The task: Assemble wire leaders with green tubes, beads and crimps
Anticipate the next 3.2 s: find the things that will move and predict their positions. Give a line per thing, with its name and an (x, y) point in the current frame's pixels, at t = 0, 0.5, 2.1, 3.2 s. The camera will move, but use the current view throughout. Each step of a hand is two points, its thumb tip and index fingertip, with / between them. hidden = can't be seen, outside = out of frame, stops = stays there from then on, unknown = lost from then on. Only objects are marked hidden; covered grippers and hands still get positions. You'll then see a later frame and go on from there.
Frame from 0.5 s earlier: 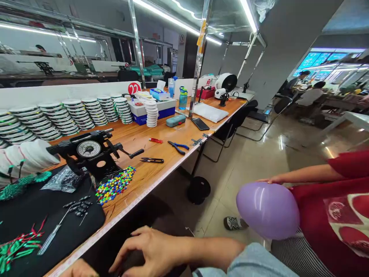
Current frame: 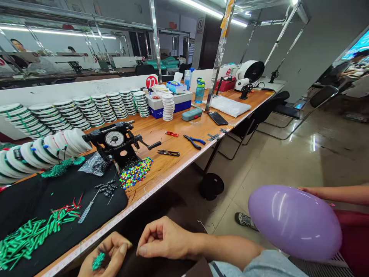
bundle of green-tipped wire leaders: hidden (126, 244) hidden (61, 244)
right hand: (133, 266)/(138, 255) (151, 221)/(154, 225) (174, 196)/(173, 201) (210, 155)/(206, 157)

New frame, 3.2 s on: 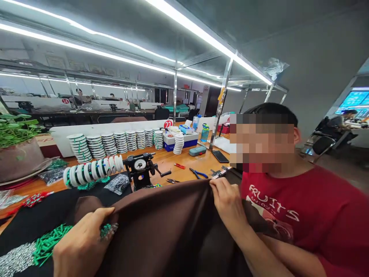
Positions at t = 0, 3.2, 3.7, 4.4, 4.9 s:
bundle of green-tipped wire leaders: (107, 230) hidden (135, 252) (161, 222) (153, 221)

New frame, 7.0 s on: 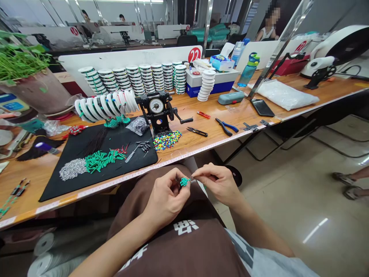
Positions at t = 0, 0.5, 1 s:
left hand: (189, 184)/(186, 189) (196, 187)/(187, 192) (195, 191)/(187, 193)
right hand: (194, 176)/(191, 178) (191, 183)/(189, 182) (190, 186)/(188, 186)

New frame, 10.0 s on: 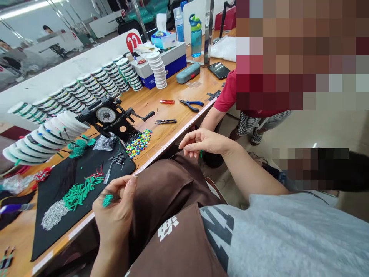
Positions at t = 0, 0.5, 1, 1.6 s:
bundle of green-tipped wire leaders: (108, 200) (105, 202) (102, 205) (83, 212)
single wire leader with green tube: (198, 154) hidden hidden (188, 157)
right hand: (184, 150)/(180, 149) (180, 149)/(179, 150) (183, 151)/(184, 151) (175, 143)/(171, 157)

